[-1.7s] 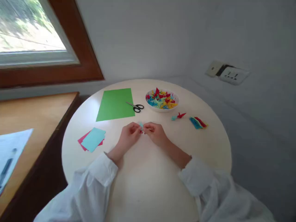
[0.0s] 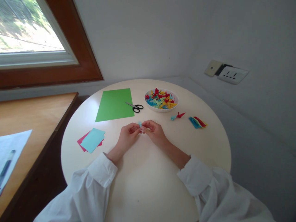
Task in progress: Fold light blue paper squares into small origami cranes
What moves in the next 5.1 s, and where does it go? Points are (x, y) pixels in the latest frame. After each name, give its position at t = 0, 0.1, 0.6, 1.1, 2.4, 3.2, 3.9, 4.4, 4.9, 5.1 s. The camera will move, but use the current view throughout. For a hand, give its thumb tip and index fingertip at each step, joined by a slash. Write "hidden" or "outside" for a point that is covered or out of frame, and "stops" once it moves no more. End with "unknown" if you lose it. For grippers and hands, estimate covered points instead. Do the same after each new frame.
left hand: (143, 129)/(142, 129) (144, 129)/(142, 130) (145, 129)/(142, 130) (144, 130)/(140, 131) (144, 128)/(141, 127) (142, 127)/(139, 126) (141, 126)/(139, 124) (141, 126)/(140, 126) (141, 126)/(139, 126) (141, 125)/(138, 123)

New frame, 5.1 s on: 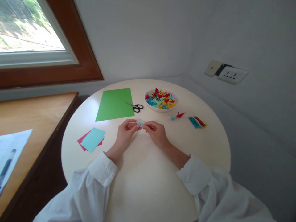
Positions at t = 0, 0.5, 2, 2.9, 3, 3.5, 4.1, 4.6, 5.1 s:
left hand: (141, 125)/(138, 122) (143, 126)/(141, 126) (142, 127)/(139, 127) (141, 126)/(139, 124) (142, 127)/(141, 125) (141, 129)/(142, 127) (142, 131)/(143, 130) (142, 129)/(143, 130) (143, 129)/(143, 129)

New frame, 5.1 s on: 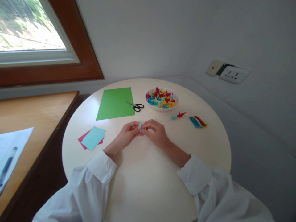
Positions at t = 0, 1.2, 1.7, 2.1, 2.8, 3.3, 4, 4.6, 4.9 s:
light blue origami crane: (141, 127) (142, 128) (143, 128) (143, 128) (142, 126) (144, 123) (144, 122) (159, 113) (183, 112)
left hand: (143, 128)/(143, 128) (145, 129)/(142, 131) (143, 129)/(139, 132) (145, 130)/(139, 128) (144, 127)/(142, 130) (140, 125)/(140, 128) (140, 124)/(140, 128) stops
right hand: (143, 129)/(142, 130) (143, 127)/(143, 127) (144, 126)/(144, 130) (144, 128)/(144, 129) (143, 126)/(143, 127) (147, 121)/(148, 122) (148, 121)/(149, 121) (165, 111)/(164, 111) (189, 110)/(189, 111)

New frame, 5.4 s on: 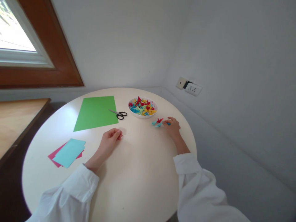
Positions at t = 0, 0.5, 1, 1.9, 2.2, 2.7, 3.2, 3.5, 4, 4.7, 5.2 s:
light blue origami crane: (158, 125) (158, 126) (156, 126) (132, 143) (132, 142) stops
left hand: (122, 131)/(122, 135) (123, 130)/(122, 135) (122, 130)/(121, 135) (130, 137)/(129, 139) (132, 140)/(130, 143) (131, 142)/(131, 142) (130, 142)/(131, 140) (129, 141)/(130, 143) (132, 141)/(131, 145) (127, 142)/(127, 148) (127, 142)/(126, 149)
right hand: (164, 122)/(163, 123) (167, 119)/(166, 121) (157, 124)/(158, 122) (134, 144)/(132, 144) (133, 143)/(133, 142) (134, 142)/(133, 135) (132, 143)/(134, 139) stops

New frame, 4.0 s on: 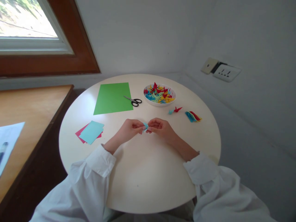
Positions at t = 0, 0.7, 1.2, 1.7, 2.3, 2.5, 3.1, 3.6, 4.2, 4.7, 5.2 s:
light blue origami crane: (146, 127) (145, 127) (145, 127) (145, 127) (146, 124) (145, 124) (148, 122) (146, 122) (148, 123) (182, 114) (178, 114)
left hand: (146, 128)/(145, 132) (142, 129)/(141, 134) (142, 129)/(140, 135) (144, 128)/(143, 134) (145, 126)/(144, 130) (144, 125)/(143, 130) (145, 123)/(143, 124) (144, 124)/(143, 127) (145, 125)/(143, 124) stops
right hand: (148, 129)/(149, 125) (147, 129)/(149, 125) (147, 130)/(149, 126) (147, 129)/(149, 126) (148, 125)/(150, 125) (148, 126)/(149, 124) (151, 123)/(153, 121) (150, 123)/(151, 121) (149, 127)/(147, 128) (182, 114)/(180, 114) (179, 115)/(177, 114)

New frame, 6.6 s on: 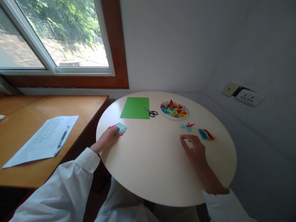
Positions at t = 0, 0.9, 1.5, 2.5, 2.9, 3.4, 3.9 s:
left hand: (119, 133)/(121, 131) (119, 132)/(119, 129) (117, 131)/(120, 129) (118, 130)/(121, 128) (118, 131)/(118, 130) (117, 131)/(118, 132) (118, 126)/(119, 127)
right hand: (182, 138)/(180, 137) (153, 141)/(150, 141) (123, 134)/(122, 130) (124, 130)/(125, 132) (128, 124)/(128, 127) (128, 124)/(130, 126) (127, 126)/(130, 129)

